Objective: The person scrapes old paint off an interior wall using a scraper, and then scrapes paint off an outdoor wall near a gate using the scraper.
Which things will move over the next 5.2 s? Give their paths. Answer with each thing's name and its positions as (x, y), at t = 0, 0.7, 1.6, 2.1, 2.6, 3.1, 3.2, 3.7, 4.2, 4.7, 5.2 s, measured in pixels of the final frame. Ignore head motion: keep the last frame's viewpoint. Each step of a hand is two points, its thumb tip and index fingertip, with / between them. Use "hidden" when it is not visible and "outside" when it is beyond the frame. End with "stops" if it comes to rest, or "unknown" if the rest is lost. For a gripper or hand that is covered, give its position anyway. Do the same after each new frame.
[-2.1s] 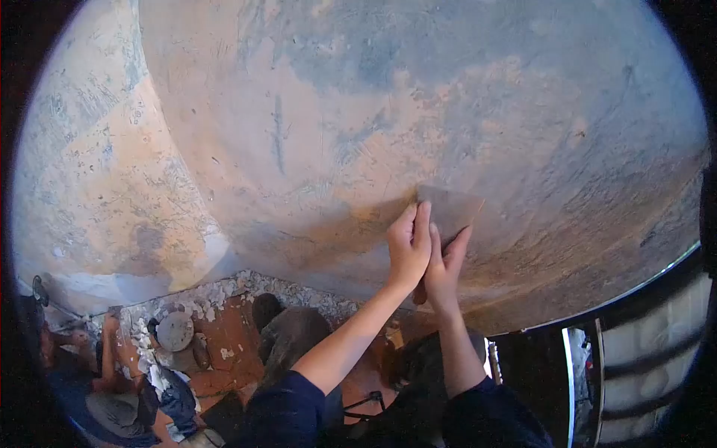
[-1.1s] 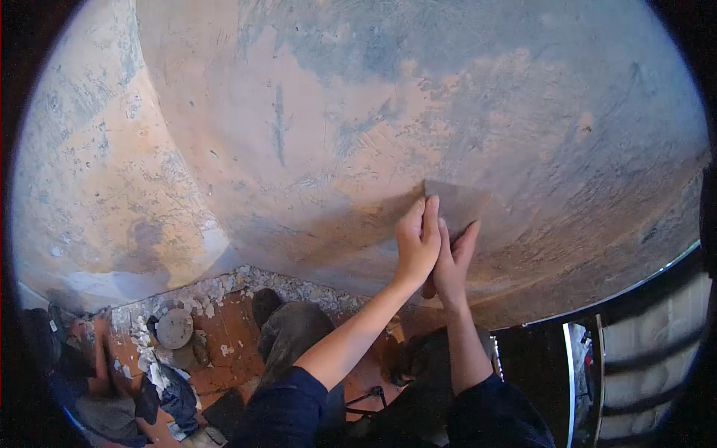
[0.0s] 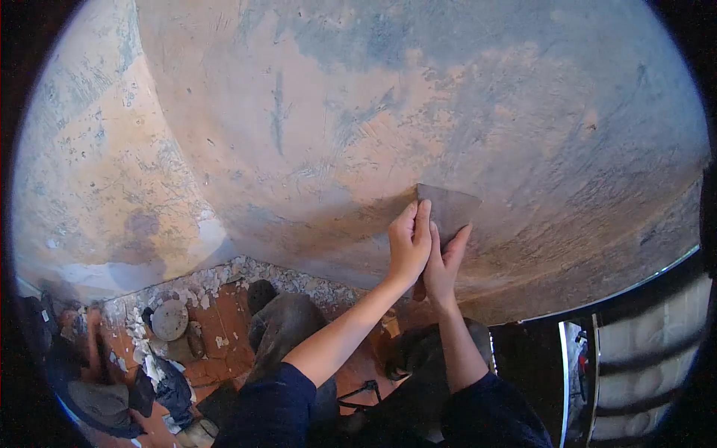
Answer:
wide metal scraper with wooden handle: (446, 218) (443, 213) (438, 218) (439, 217) (442, 212) (443, 203) (443, 198) (443, 210) (451, 203) (448, 197) (444, 205)
left hand: (426, 203)/(423, 226) (424, 200)/(420, 221) (418, 203)/(417, 223) (419, 198)/(416, 222) (421, 194)/(419, 217) (422, 189)/(420, 212) (421, 182)/(421, 206) (423, 191)/(420, 215) (432, 180)/(432, 206) (431, 176)/(430, 204) (426, 183)/(425, 211)
right hand: (431, 226)/(457, 205) (429, 223)/(453, 204) (423, 227)/(451, 207) (424, 225)/(451, 204) (429, 218)/(456, 197) (430, 214)/(460, 193) (428, 209)/(458, 186) (429, 216)/(457, 195) (439, 209)/(468, 188) (435, 206)/(460, 187) (433, 213)/(459, 196)

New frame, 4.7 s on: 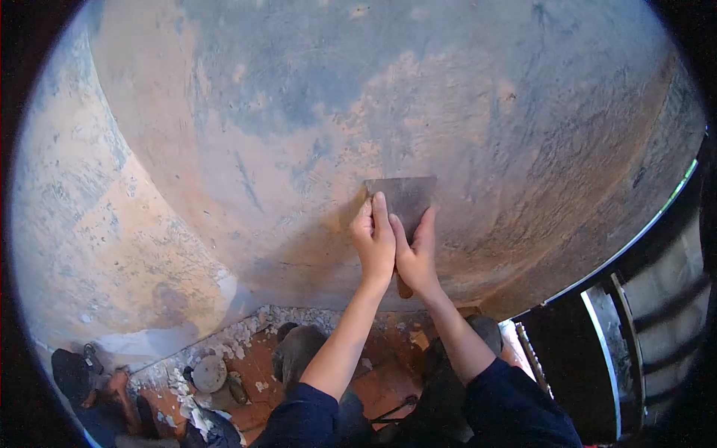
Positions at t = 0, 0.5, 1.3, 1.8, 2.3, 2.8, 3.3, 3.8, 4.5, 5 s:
wide metal scraper with wooden handle: (403, 211) (402, 219) (406, 210) (407, 211) (408, 215) (406, 208) (408, 216) (404, 205) (404, 202) (399, 197)
left hand: (379, 197)/(388, 221) (378, 205)/(387, 229) (382, 192)/(390, 217) (381, 192)/(391, 217) (384, 195)/(390, 218) (382, 190)/(390, 215) (384, 199)/(392, 224) (381, 189)/(389, 215) (377, 183)/(383, 213) (374, 177)/(382, 205)
right hand: (394, 221)/(416, 197) (392, 228)/(420, 205) (396, 217)/(416, 193) (396, 217)/(415, 196) (400, 220)/(421, 198) (396, 217)/(410, 198) (398, 223)/(424, 200) (395, 213)/(417, 192) (392, 209)/(425, 191) (389, 205)/(417, 187)

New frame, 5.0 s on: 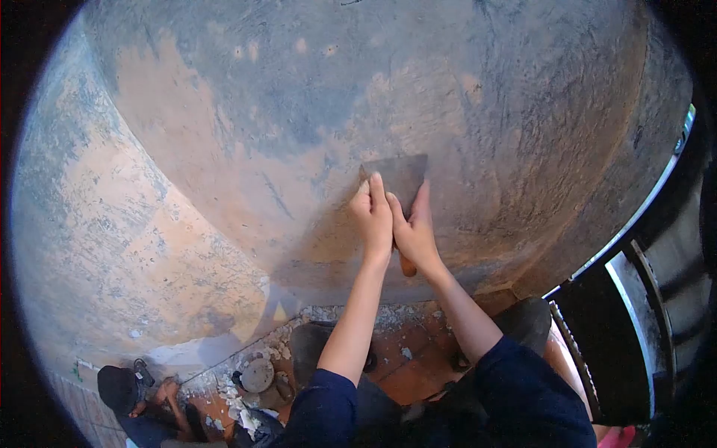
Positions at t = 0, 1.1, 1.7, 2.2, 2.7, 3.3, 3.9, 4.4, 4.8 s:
wide metal scraper with wooden handle: (401, 190) (406, 188) (406, 183) (413, 205) (433, 329) (443, 316) (435, 319) stops
left hand: (375, 177)/(387, 200) (378, 172)/(388, 197) (379, 170)/(391, 192) (383, 193)/(397, 214) (411, 321)/(404, 318) (419, 331)/(413, 324) (414, 332)/(415, 310) (423, 328)/(421, 318) (425, 328)/(423, 320)
right hand: (392, 199)/(419, 180) (397, 193)/(427, 178) (398, 191)/(430, 172) (403, 215)/(427, 189) (432, 350)/(436, 348) (439, 341)/(443, 338) (434, 341)/(435, 339) (434, 339)/(436, 333) (435, 340)/(440, 335)

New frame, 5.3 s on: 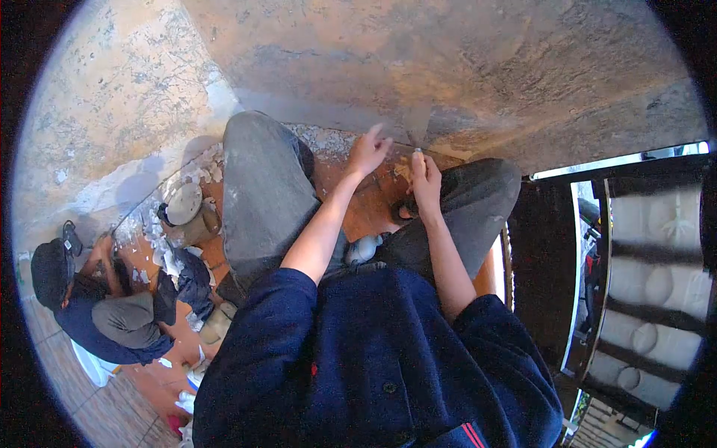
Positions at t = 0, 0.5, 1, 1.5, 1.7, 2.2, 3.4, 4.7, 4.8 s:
wide metal scraper with wooden handle: (418, 137) (407, 140) (416, 116) (408, 113) (411, 109) (406, 110) (414, 108) stops
left hand: (391, 142)/(389, 125) (391, 147)/(386, 146) (402, 123)/(394, 118) (411, 111)/(400, 104) (413, 108)/(405, 100) (407, 105)/(405, 105) (415, 104)/(412, 104) stops
right hand: (415, 156)/(411, 162) (410, 157)/(402, 154) (425, 134)/(424, 126) (416, 119)/(412, 113) (417, 112)/(414, 107) (417, 115)/(410, 110) (426, 112)/(419, 106) stops

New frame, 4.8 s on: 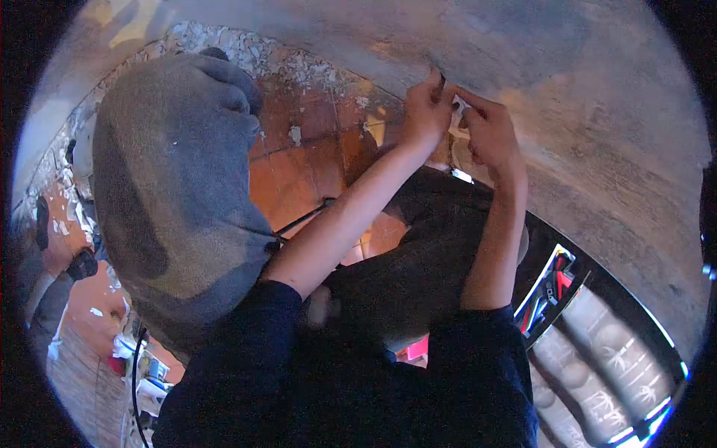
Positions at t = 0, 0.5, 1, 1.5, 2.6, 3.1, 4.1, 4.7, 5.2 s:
wide metal scraper with wooden handle: (447, 95) (410, 83) (412, 80) (400, 82) (386, 81) (387, 76) (381, 74) (380, 74) (387, 75)
left hand: (448, 83)/(448, 84) (414, 76)/(419, 74) (405, 77)/(410, 76) (397, 77)/(397, 72) (388, 77)/(387, 69) (383, 72)/(381, 63) (381, 73)/(379, 62) (379, 70)/(383, 68) (387, 75)/(388, 72)
right hand: (467, 110)/(455, 92) (419, 94)/(411, 76) (415, 91)/(409, 82) (400, 91)/(398, 82) (392, 91)/(390, 84) (381, 80)/(379, 75) (377, 81)/(381, 74) (385, 89)/(382, 76) (383, 80)/(383, 71)

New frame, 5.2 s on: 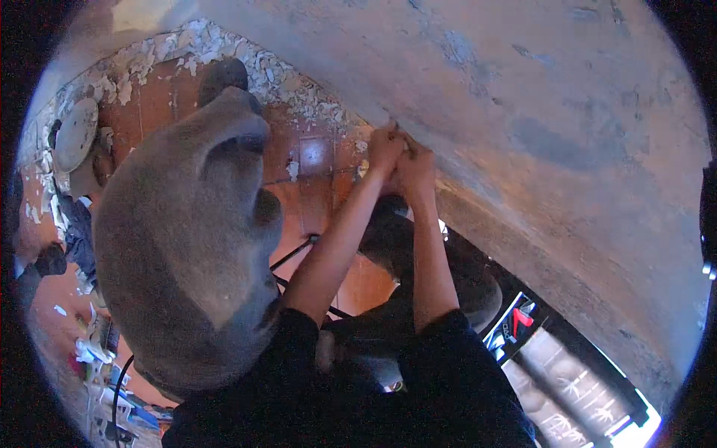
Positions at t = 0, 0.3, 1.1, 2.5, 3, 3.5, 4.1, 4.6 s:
wide metal scraper with wooden handle: (401, 137) (405, 140) (389, 133) (399, 137) (390, 132) (392, 128) (389, 127) (390, 123)
left hand: (399, 134)/(400, 129) (407, 137)/(406, 133) (396, 133)/(397, 126) (394, 132)/(392, 116) (391, 129)/(387, 112) (392, 127)/(386, 108) (392, 129)/(391, 122) (392, 122)/(387, 103)

